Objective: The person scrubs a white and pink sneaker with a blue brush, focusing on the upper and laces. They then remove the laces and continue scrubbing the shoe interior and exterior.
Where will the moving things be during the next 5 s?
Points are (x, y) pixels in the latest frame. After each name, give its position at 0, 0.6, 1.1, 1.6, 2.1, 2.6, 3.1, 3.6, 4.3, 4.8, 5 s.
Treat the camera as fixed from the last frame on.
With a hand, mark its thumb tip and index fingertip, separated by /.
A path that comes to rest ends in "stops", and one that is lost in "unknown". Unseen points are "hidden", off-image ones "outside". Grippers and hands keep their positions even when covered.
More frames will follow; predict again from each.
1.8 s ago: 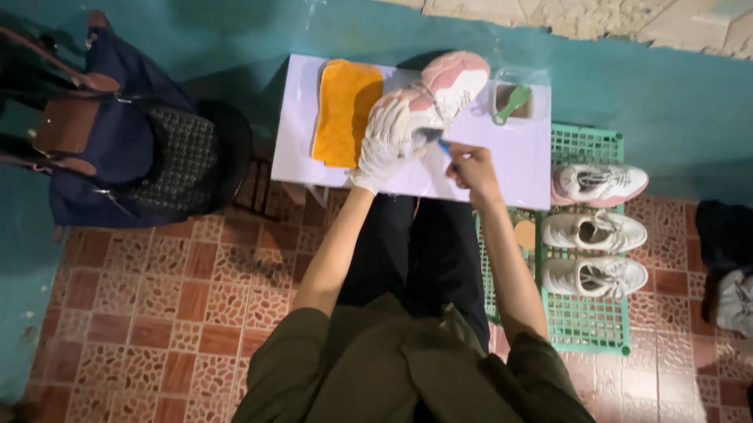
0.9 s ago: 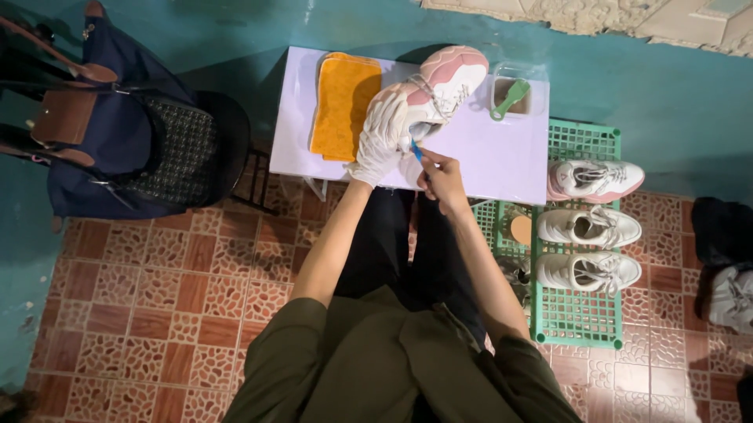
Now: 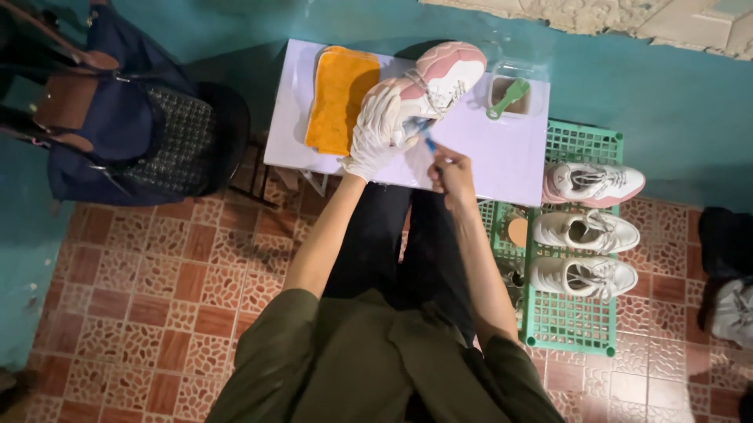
white and pink sneaker: (429, 90) (433, 89) (439, 74) (440, 66) (439, 82) (442, 81) (443, 82) (447, 85) (443, 80) stops
blue toothbrush: (432, 145) (427, 140) (445, 124) (445, 112) (440, 130) (432, 137) (446, 132) (435, 140) (435, 140) (428, 113) (421, 113)
left hand: (423, 133)/(401, 90) (419, 127)/(402, 91) (430, 135)/(409, 80) (425, 131)/(410, 61) (418, 97)/(413, 73) (414, 112)/(422, 74) (431, 139)/(418, 74) (417, 134)/(422, 78) (419, 131)/(415, 71) (414, 120)/(402, 71) (410, 118)/(402, 70)
right hand: (435, 155)/(429, 145) (433, 151)/(428, 144) (452, 134)/(443, 128) (456, 125)/(449, 119) (440, 138)/(436, 129) (438, 144)/(432, 138) (449, 141)/(444, 135) (443, 150)/(437, 148) (441, 157)/(440, 148) (433, 147)/(429, 127) (433, 151)/(427, 123)

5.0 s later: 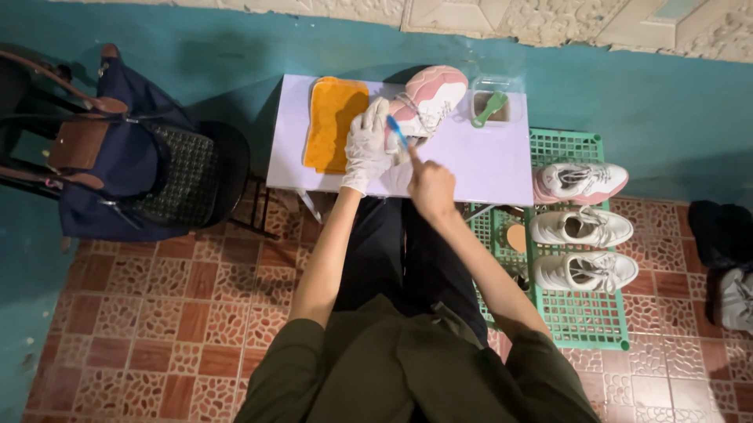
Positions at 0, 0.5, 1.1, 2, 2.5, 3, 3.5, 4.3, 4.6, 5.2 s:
white and pink sneaker: (420, 108) (417, 107) (421, 110) (422, 115) (422, 117) (419, 109) (409, 118) (411, 116) (398, 126) (400, 134)
blue toothbrush: (404, 140) (412, 133) (408, 131) (414, 130) (459, 126) (453, 126) (453, 128) (452, 127) (451, 128) (450, 118)
left hand: (394, 146)/(382, 103) (402, 152)/(383, 106) (395, 148)/(380, 100) (395, 135)/(392, 107) (420, 133)/(424, 113) (431, 145)/(428, 123) (413, 81)/(403, 81) (407, 139)/(394, 101) (414, 136)/(389, 108) (411, 85)/(387, 89)
right hand: (418, 174)/(410, 149) (426, 163)/(417, 143) (417, 161)/(409, 136) (427, 158)/(417, 138) (461, 151)/(464, 135) (454, 153)/(456, 136) (454, 156)/(456, 138) (453, 156)/(457, 138) (453, 157)/(456, 138) (452, 145)/(455, 129)

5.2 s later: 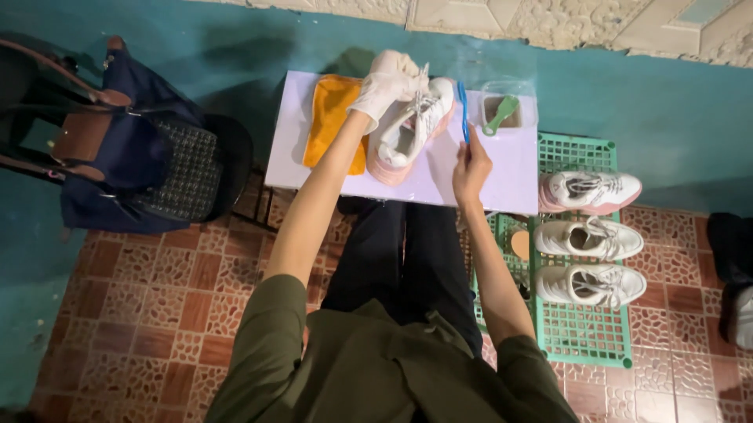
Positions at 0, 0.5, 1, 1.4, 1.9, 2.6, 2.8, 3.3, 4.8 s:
blue toothbrush: (465, 113) (445, 65) (485, 77) (476, 79) (447, 95) (443, 99) (449, 101) (441, 98) (440, 103)
left hand: (426, 77)/(401, 80) (420, 66)/(411, 77) (363, 87)/(364, 95) (381, 90)/(371, 89) (407, 102)/(408, 109) (417, 118)/(420, 117) (417, 111)/(421, 106) (429, 114)/(424, 103) (420, 122)/(425, 114)
right hand: (466, 140)/(469, 124) (431, 98)/(431, 102) (465, 106)/(469, 109) (459, 106)/(472, 119) (427, 120)/(449, 132) (434, 122)/(459, 140) (442, 122)/(455, 144) (431, 129)/(448, 129) (440, 119)/(446, 112)

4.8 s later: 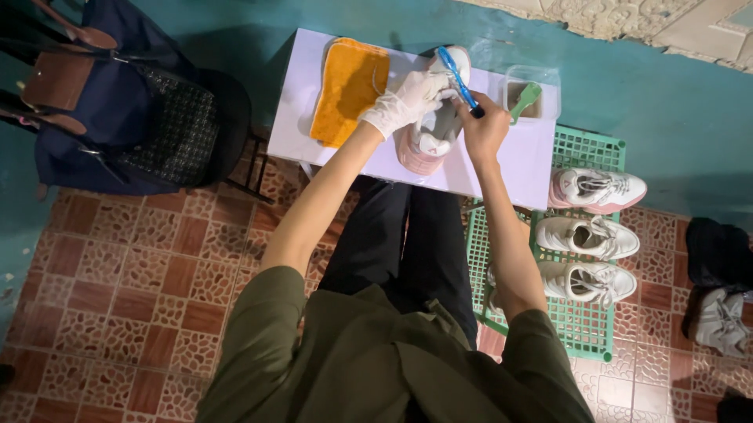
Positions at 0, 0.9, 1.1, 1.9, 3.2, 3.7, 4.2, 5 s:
blue toothbrush: (460, 82) (485, 97) (478, 109) (462, 102) (473, 87) (474, 94) (480, 95) (476, 100)
left hand: (435, 101)/(441, 93) (445, 93)/(445, 82) (445, 92)/(447, 84) (454, 92)/(437, 97) (455, 84)/(450, 80) (451, 86)/(461, 96) (462, 86)/(459, 87) (452, 85)/(457, 66)
right hand: (458, 100)/(465, 93) (502, 105)/(503, 99) (497, 106)/(504, 104) (497, 83)/(487, 87) (474, 74)/(477, 81) (471, 86)/(478, 87) (475, 88)/(482, 88) (476, 93)/(477, 94)

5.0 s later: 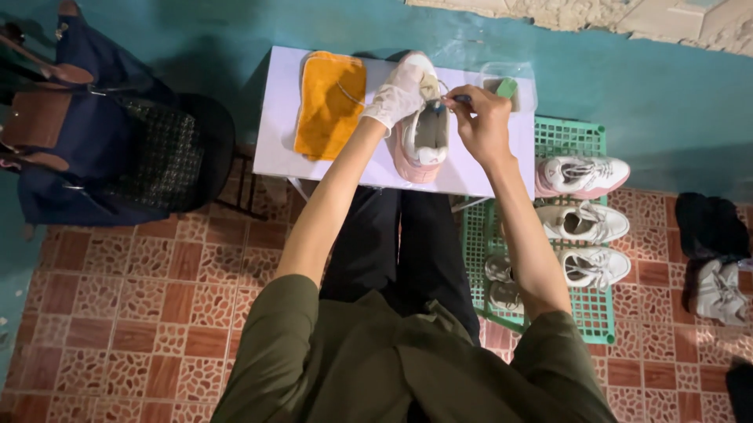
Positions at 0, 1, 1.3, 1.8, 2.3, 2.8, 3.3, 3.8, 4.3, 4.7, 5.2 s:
blue toothbrush: (448, 102) (445, 103) (442, 102) (446, 99) (436, 98) stops
left hand: (426, 89)/(429, 69) (437, 88)/(422, 95) (427, 109)/(434, 103) (423, 104)/(438, 96) (418, 106)/(421, 106) (417, 108)/(431, 96) (420, 109)/(426, 105) (424, 106)/(431, 102) (434, 115)/(430, 102) (421, 114)/(433, 98) (416, 115)/(437, 89)
right hand: (448, 96)/(448, 97) (443, 99)/(441, 99) (439, 97)/(438, 98) (438, 95)/(441, 96) (426, 92)/(431, 95) (430, 89)/(430, 92) (429, 94)/(426, 98) (440, 96)/(428, 98) (425, 99)/(430, 98) (426, 95)/(424, 101) (433, 89)/(432, 94)

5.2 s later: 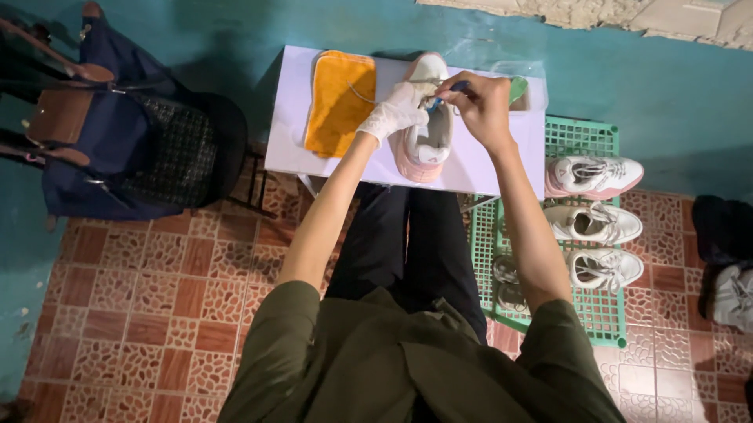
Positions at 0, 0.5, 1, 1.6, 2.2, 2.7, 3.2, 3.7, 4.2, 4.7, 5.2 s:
left hand: (424, 113)/(445, 88) (426, 116)/(444, 91) (428, 111)/(437, 99) (426, 113)/(448, 89) (428, 110)/(446, 92) (429, 115)/(436, 103) (425, 110)/(441, 92) (430, 112)/(438, 104) (430, 114)/(442, 101) (433, 114)/(432, 77) (436, 108)/(441, 108)
right hand: (441, 87)/(439, 92) (442, 89)/(439, 92) (439, 91)/(435, 95) (441, 86)/(438, 91) (433, 93)/(432, 97) (439, 91)/(437, 93) (443, 77)/(446, 84) (438, 86)/(443, 92) (447, 88)/(446, 92) (452, 86)/(456, 90) (449, 87)/(455, 88)

